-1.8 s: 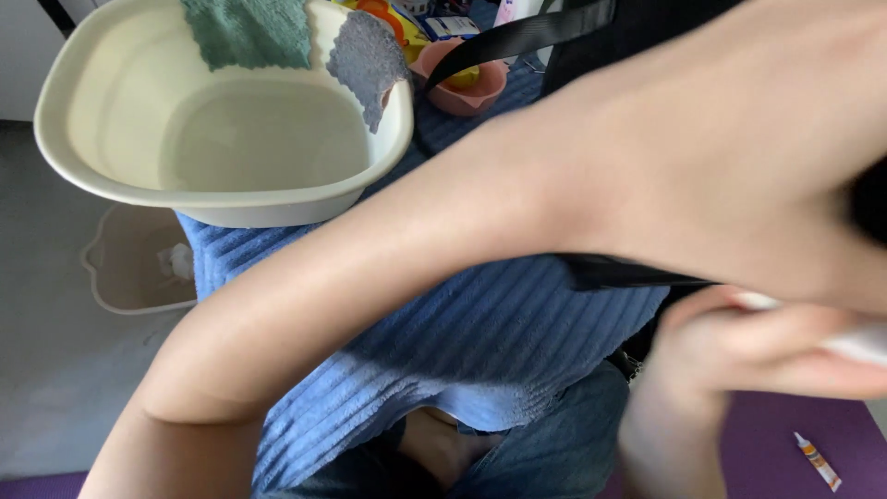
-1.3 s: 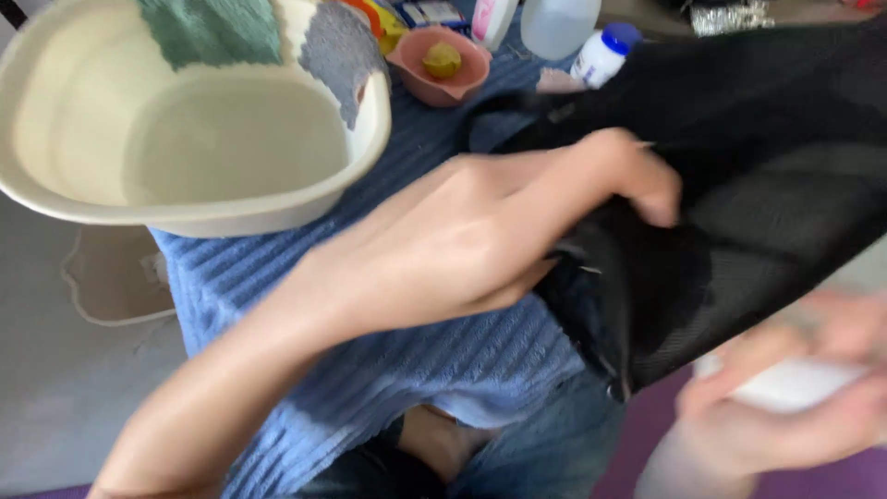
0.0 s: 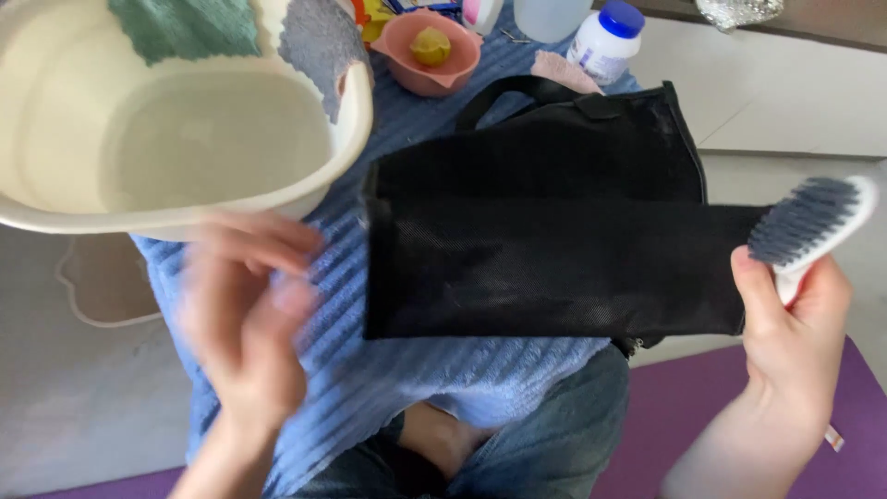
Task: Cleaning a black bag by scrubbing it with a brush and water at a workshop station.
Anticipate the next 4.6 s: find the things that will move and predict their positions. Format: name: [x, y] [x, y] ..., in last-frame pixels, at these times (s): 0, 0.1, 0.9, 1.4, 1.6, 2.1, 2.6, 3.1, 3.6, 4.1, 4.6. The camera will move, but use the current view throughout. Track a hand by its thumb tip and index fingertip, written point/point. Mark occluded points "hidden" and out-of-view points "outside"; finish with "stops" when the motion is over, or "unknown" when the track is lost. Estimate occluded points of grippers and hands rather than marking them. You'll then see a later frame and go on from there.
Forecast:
black mesh bag: [547, 215] [539, 223] [531, 181] [508, 181] [508, 185] [479, 231] [491, 193] [495, 194] [499, 194] [477, 194] [506, 171]
white scrub brush with orange handle: [800, 252] [764, 255] [727, 210] [633, 171] [657, 161] [351, 109] [222, 129] [204, 36] [223, 97] [447, 132] [480, 229]
left hand: [325, 268]/[319, 261] [432, 338]/[379, 313] [430, 233]/[413, 252] [403, 218]/[365, 285] [394, 221]/[343, 280] [402, 240]/[364, 261] [403, 249]/[367, 263] [401, 251]/[370, 264] [395, 246]/[362, 265] [385, 234]/[353, 258] [385, 237]/[358, 263]
right hand: [740, 251]/[750, 256] [714, 258]/[731, 272] [681, 204]/[692, 235] [614, 191]/[655, 209] [626, 193]/[684, 153] [386, 135]/[367, 96] [224, 127]/[235, 123] [231, 70]/[242, 57] [229, 81]/[242, 73] [489, 164]/[474, 130] [478, 263]/[480, 234]

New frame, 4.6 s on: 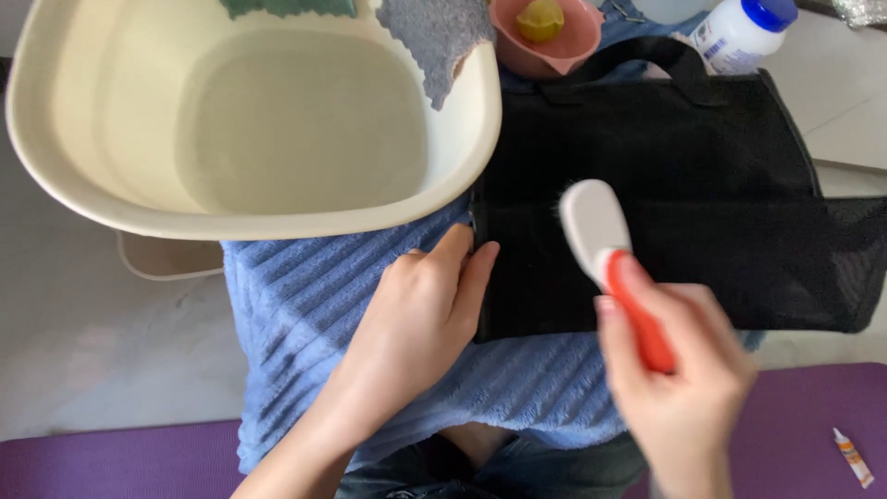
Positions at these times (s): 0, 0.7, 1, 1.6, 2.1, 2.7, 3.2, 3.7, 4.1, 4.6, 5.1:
white scrub brush with orange handle: [614, 268] [571, 266] [595, 281] [560, 320] [604, 334] [567, 359] [626, 310] [570, 329] [595, 347] [664, 303] [629, 347]
right hand: [603, 305]/[616, 275] [563, 309]/[571, 267] [588, 315]/[588, 271] [565, 359]/[562, 315] [609, 378]/[597, 328] [580, 397]/[562, 352] [623, 374]/[611, 313] [589, 379]/[581, 326] [611, 393]/[592, 339] [673, 355]/[649, 303] [652, 380]/[619, 342]

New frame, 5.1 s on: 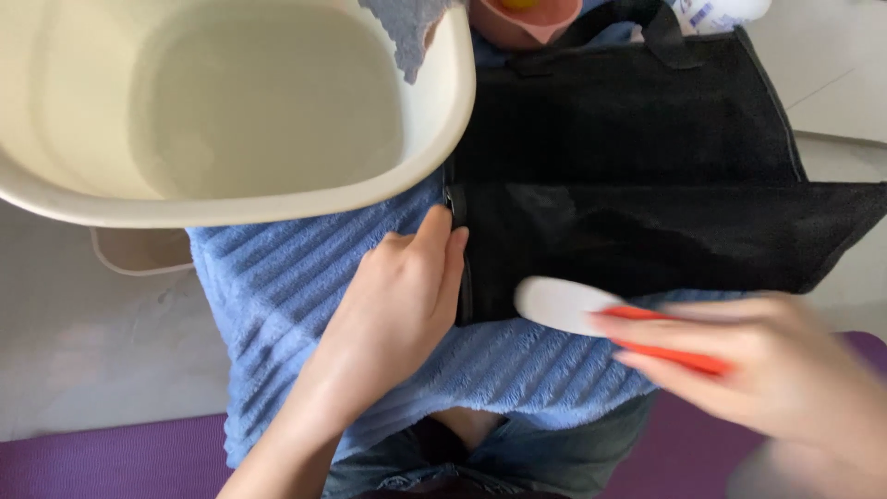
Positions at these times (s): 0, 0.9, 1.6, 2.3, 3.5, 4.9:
black mesh bag: [640, 180] [638, 162] [624, 153] [606, 161] [614, 165] [601, 212]
white scrub brush with orange handle: [613, 319] [593, 293] [655, 214] [713, 207] [749, 238] outside
right hand: [636, 351]/[603, 314] [614, 338]/[584, 305] [650, 265]/[654, 210] [699, 248]/[705, 197] [735, 296]/[750, 229] [340, 10]/outside

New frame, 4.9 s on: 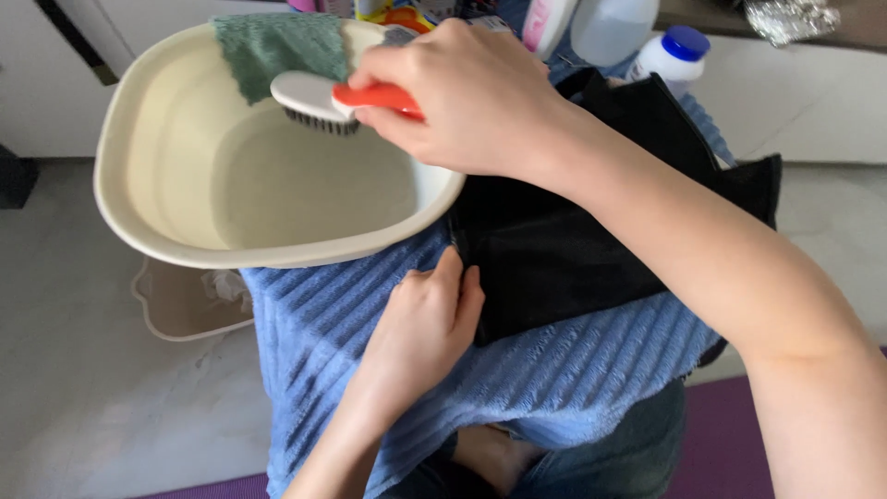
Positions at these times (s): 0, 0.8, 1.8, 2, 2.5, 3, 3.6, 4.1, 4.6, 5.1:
black mesh bag: [575, 238] [578, 256] [579, 204] [579, 206] [586, 205] [588, 204] [588, 207] [589, 209] [578, 206] [572, 206]
white scrub brush with orange handle: [344, 98] [475, 113] [646, 257] [715, 251] [651, 296] [648, 280] [680, 275] [691, 310] [686, 257] [709, 246]
right hand: [371, 117]/[374, 107] [497, 128]/[482, 111] [661, 286]/[668, 252] [701, 286]/[705, 252] [668, 326]/[656, 283] [668, 323]/[657, 281] [697, 312]/[675, 274] [714, 338]/[692, 293] [698, 302]/[697, 257] [710, 281]/[702, 239]

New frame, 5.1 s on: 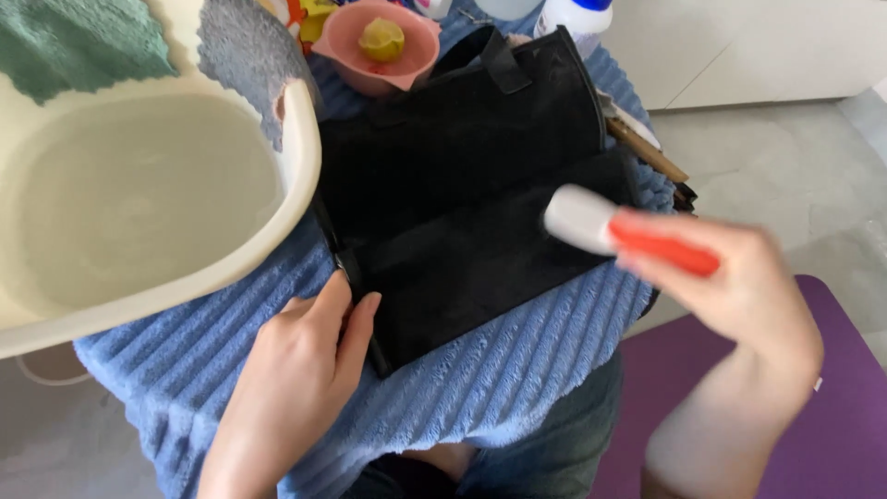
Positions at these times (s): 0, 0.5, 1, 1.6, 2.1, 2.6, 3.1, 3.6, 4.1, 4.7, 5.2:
black mesh bag: [471, 201] [469, 202] [469, 206] [468, 202] [472, 199] [470, 202] [459, 237] [449, 243] [458, 259] [497, 162] [493, 180]
white scrub brush with orange handle: [621, 231] [590, 238] [657, 228] [624, 267] [490, 277] [643, 256] [430, 191] [85, 187] [27, 118] [1, 132] [19, 155]
left hand: [374, 311]/[342, 334] [373, 315]/[339, 337] [371, 314]/[337, 339] [372, 313]/[341, 337] [375, 311]/[345, 330] [374, 314]/[341, 335] [375, 308]/[358, 313] [374, 309]/[358, 314] [371, 313]/[358, 315] [372, 311]/[361, 302] [368, 309]/[326, 339]
right hand: [624, 271]/[614, 224] [608, 271]/[602, 226] [654, 269]/[647, 224] [627, 302]/[614, 251] [512, 310]/[503, 263] [646, 299]/[638, 248] [475, 237]/[438, 150] [101, 184]/[131, 172] [65, 142]/[56, 96] [44, 144]/[56, 128] [32, 168]/[61, 135]

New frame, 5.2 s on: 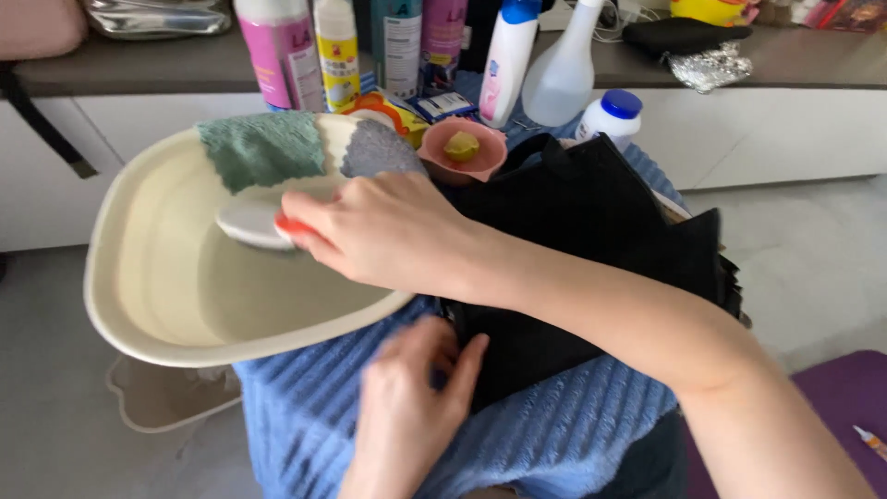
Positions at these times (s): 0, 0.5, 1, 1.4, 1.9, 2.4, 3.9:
black mesh bag: [575, 243] [560, 275] [543, 226] [535, 242] [528, 249] stops
white scrub brush with orange handle: [284, 226] [541, 163] [691, 300] [655, 291] [684, 283] [643, 279] [647, 299]
left hand: [478, 341]/[446, 363] [478, 330]/[516, 286] [619, 304]/[594, 256] [622, 356]/[581, 241] [617, 360]/[577, 246] stops
right hand: [294, 233]/[302, 214] [586, 189]/[553, 151] [696, 328]/[687, 289] [664, 321]/[653, 289] [689, 313]/[668, 278] [659, 307]/[641, 274] [666, 334]/[647, 298]

